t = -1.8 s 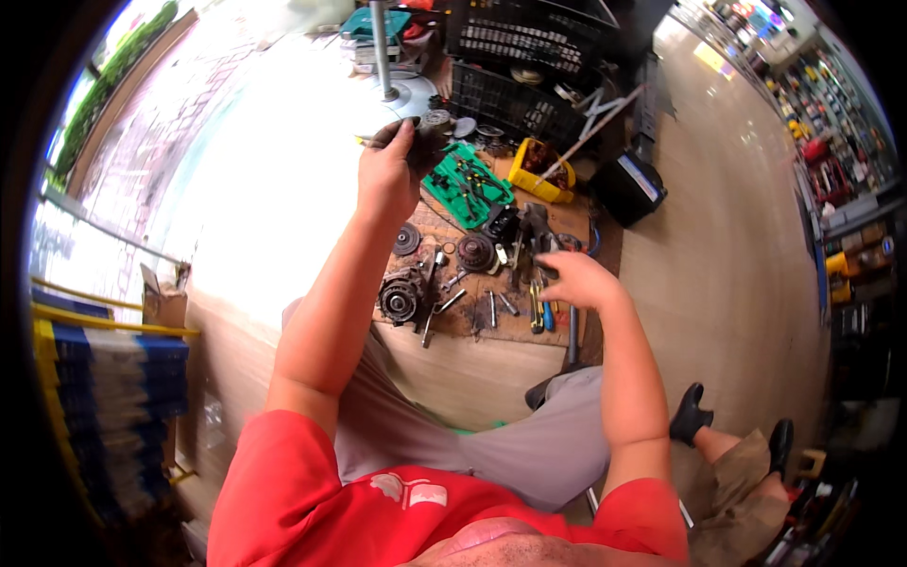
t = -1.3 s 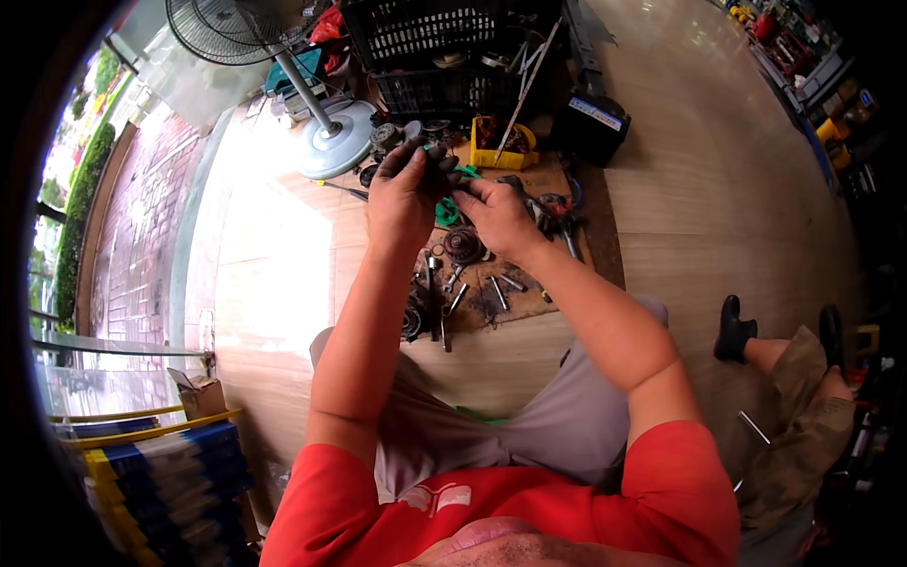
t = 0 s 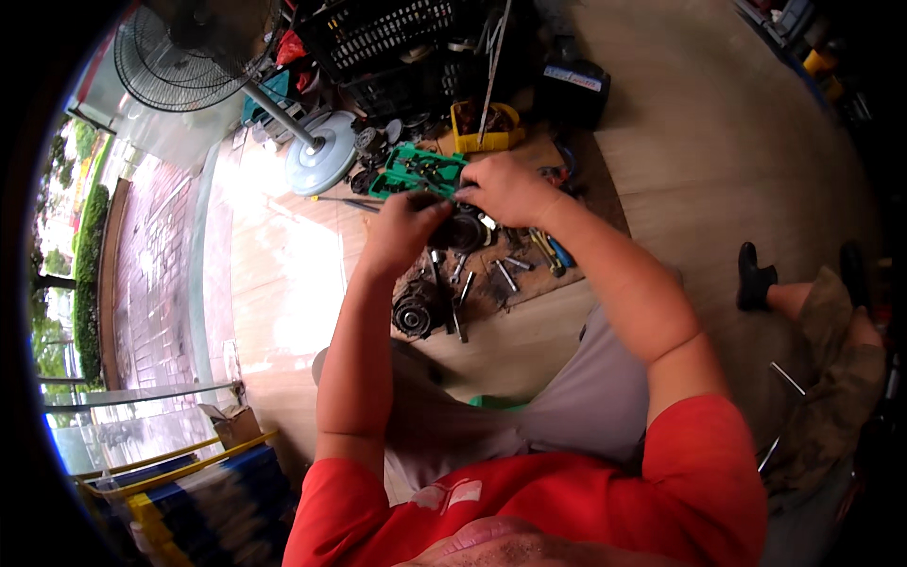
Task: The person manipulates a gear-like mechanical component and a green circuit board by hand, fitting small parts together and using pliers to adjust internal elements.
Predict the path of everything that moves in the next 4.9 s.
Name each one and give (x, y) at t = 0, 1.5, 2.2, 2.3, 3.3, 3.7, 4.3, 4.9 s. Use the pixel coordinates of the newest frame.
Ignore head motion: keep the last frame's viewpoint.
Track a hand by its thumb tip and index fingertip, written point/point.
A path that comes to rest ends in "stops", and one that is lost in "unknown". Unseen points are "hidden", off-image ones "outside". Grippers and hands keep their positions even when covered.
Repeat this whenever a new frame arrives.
thin copper wire: (445, 200) (432, 193) (437, 193) (435, 194) (433, 197) (466, 200) (452, 191) (444, 194)
left hand: (445, 204)/(447, 211) (412, 182)/(421, 170) (422, 178)/(429, 170) (421, 179)/(428, 171) (407, 172)/(415, 172) (474, 219)/(469, 223) (444, 187)/(443, 185) (427, 179)/(425, 169)
right hand: (460, 196)/(466, 188) (441, 201)/(447, 197) (446, 200)/(448, 194) (445, 200)/(448, 195) (459, 216)/(456, 210) (479, 205)/(480, 199) (466, 200)/(465, 194) (457, 219)/(453, 209)

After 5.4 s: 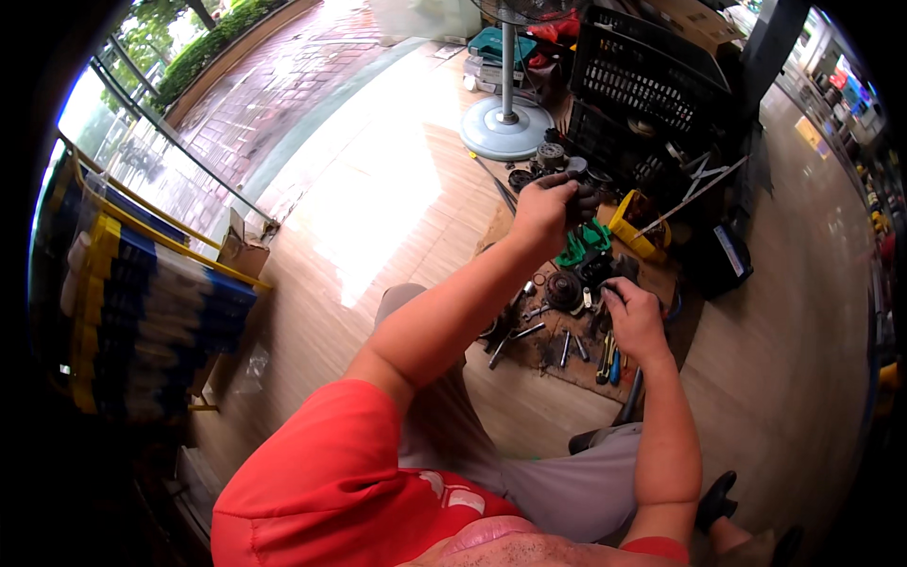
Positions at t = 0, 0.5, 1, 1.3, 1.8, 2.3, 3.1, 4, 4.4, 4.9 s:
thin copper wire: hidden hidden hidden hidden (612, 247) (590, 240) (610, 260) (613, 262) (601, 248) (593, 245)
left hand: (572, 181)/(572, 175) (543, 160)/(576, 164) (552, 150)/(608, 174) (606, 212)/(619, 276) (601, 206)/(621, 224) (586, 200)/(600, 202) (613, 241)/(625, 253) (610, 262)/(613, 251) (603, 226)/(612, 211) (591, 212)/(602, 203)
right hand: (607, 294)/(606, 286) (612, 284)/(610, 281) (621, 283)/(617, 278) (641, 276)/(643, 272) (627, 272)/(629, 268) (605, 279)/(606, 271) (632, 286)/(630, 279) (625, 278)/(625, 273) (608, 285)/(608, 283) (604, 282)/(604, 280)

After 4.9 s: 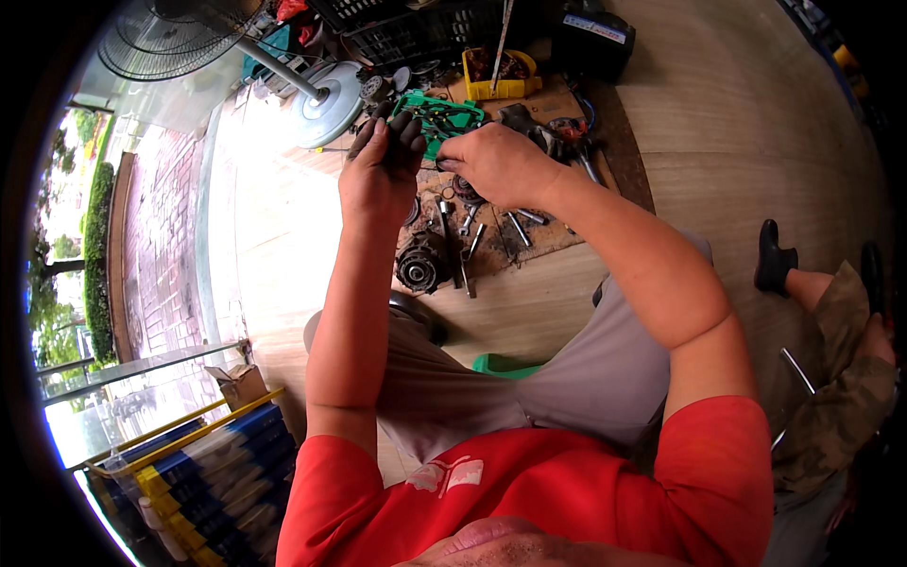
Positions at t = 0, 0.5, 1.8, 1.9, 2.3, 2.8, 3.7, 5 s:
thin copper wire: (408, 147) (427, 147) (416, 141) (416, 141) (418, 142) (464, 167) (449, 140) (403, 155)
left hand: (376, 125)/(385, 106) (393, 136)/(429, 123) (388, 125)/(393, 101) (389, 123)/(394, 102) (395, 125)/(413, 102) (461, 179)/(476, 168) (439, 143)/(445, 130) (372, 123)/(387, 109)
right hand: (448, 167)/(450, 164) (473, 146)/(481, 139) (448, 162)/(451, 160) (448, 162)/(452, 160) (463, 158)/(465, 149) (478, 137)/(481, 131) (469, 125)/(481, 123) (450, 182)/(455, 180)

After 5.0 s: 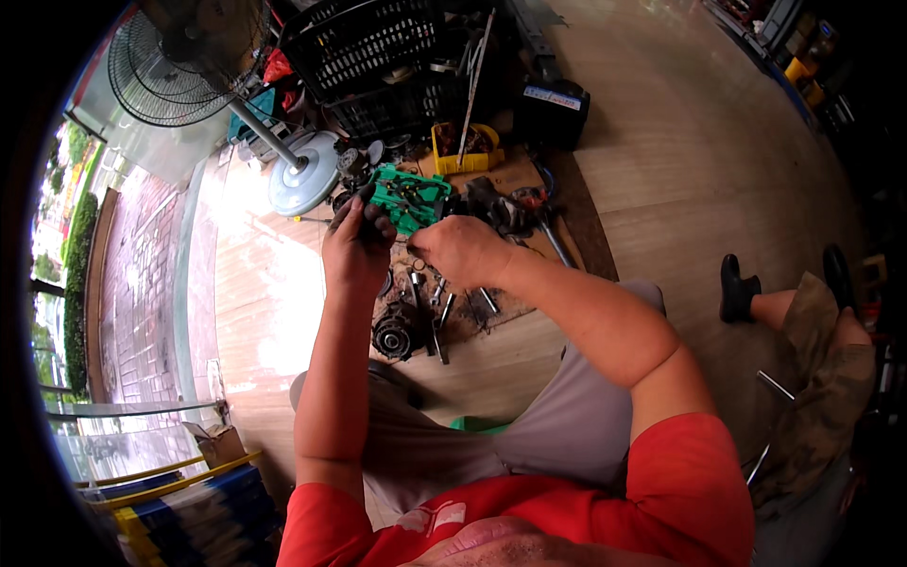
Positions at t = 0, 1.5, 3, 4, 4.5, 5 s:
thin copper wire: (380, 230) (428, 219) (397, 229) (426, 221) (401, 221) (392, 225)
left hand: (353, 200)/(366, 187) (419, 226)/(428, 217) (378, 209)/(394, 204) (417, 232)/(426, 220) (376, 203)/(387, 184) (367, 203)/(387, 187)
right hand: (421, 254)/(426, 253) (441, 213)/(450, 209) (433, 247)/(435, 242) (436, 212)/(445, 209) (422, 239)/(426, 233) (425, 245)/(427, 238)

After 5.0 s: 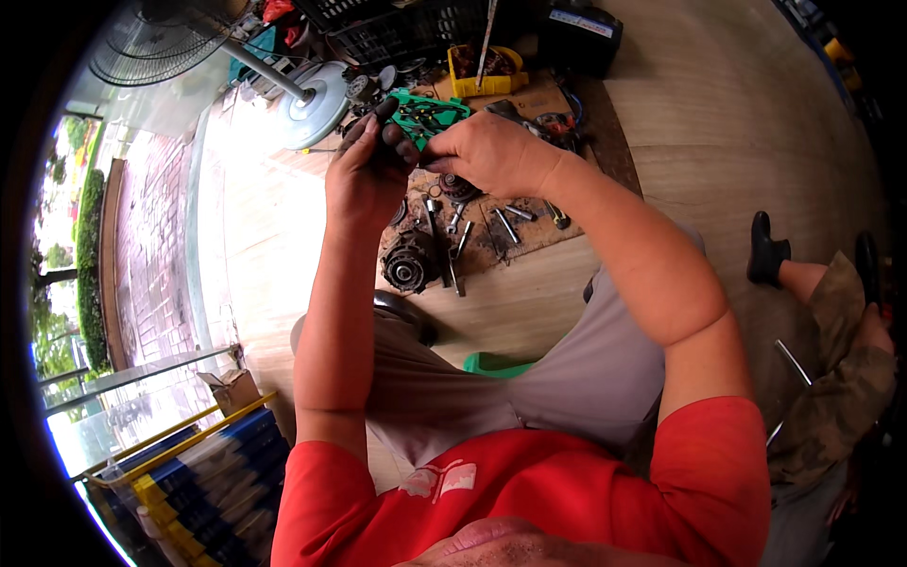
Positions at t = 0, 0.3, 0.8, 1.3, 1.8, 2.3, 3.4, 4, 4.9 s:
thin copper wire: (397, 146) (404, 152) (437, 148) (402, 147) (389, 148) (419, 136) (451, 136) (453, 117) (463, 130)
left hand: (367, 123)/(390, 104) (376, 131)/(405, 119) (431, 158)/(445, 153) (367, 122)/(386, 103) (345, 123)/(357, 120) (392, 130)/(415, 129) (438, 142)/(435, 140) (446, 133)/(456, 140) (459, 137)/(470, 146)
right hand: (436, 168)/(439, 160) (449, 165)/(450, 157) (446, 126)/(461, 122) (427, 165)/(440, 161) (434, 162)/(439, 158) (432, 125)/(430, 117) (443, 100)/(447, 114) (461, 87)/(457, 102) (456, 94)/(457, 111)

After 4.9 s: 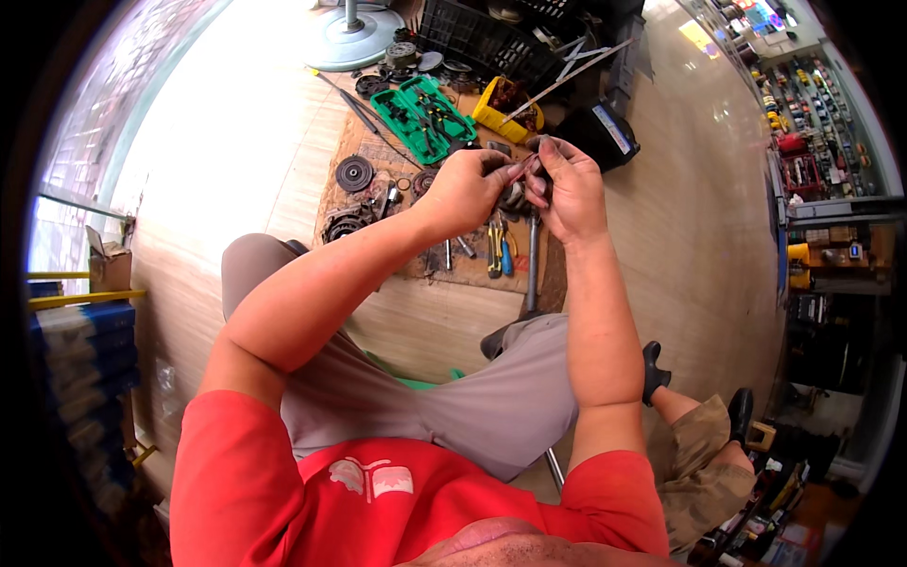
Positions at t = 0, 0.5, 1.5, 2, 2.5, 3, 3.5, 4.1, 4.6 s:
left hand: (519, 168)/(514, 178) (527, 195)/(518, 190) (521, 190)/(514, 192) (516, 186)/(511, 186) (518, 188)/(509, 192) (516, 186)/(504, 191) (516, 182)/(506, 198) (509, 171)/(500, 175) (496, 171)/(487, 174)
right hand: (549, 138)/(536, 149) (547, 146)/(535, 152) (560, 141)/(541, 152) (552, 139)/(538, 153) (550, 140)/(537, 152) (555, 137)/(538, 147) (538, 149)/(533, 159) (531, 148)/(528, 158) (514, 152)/(512, 162)

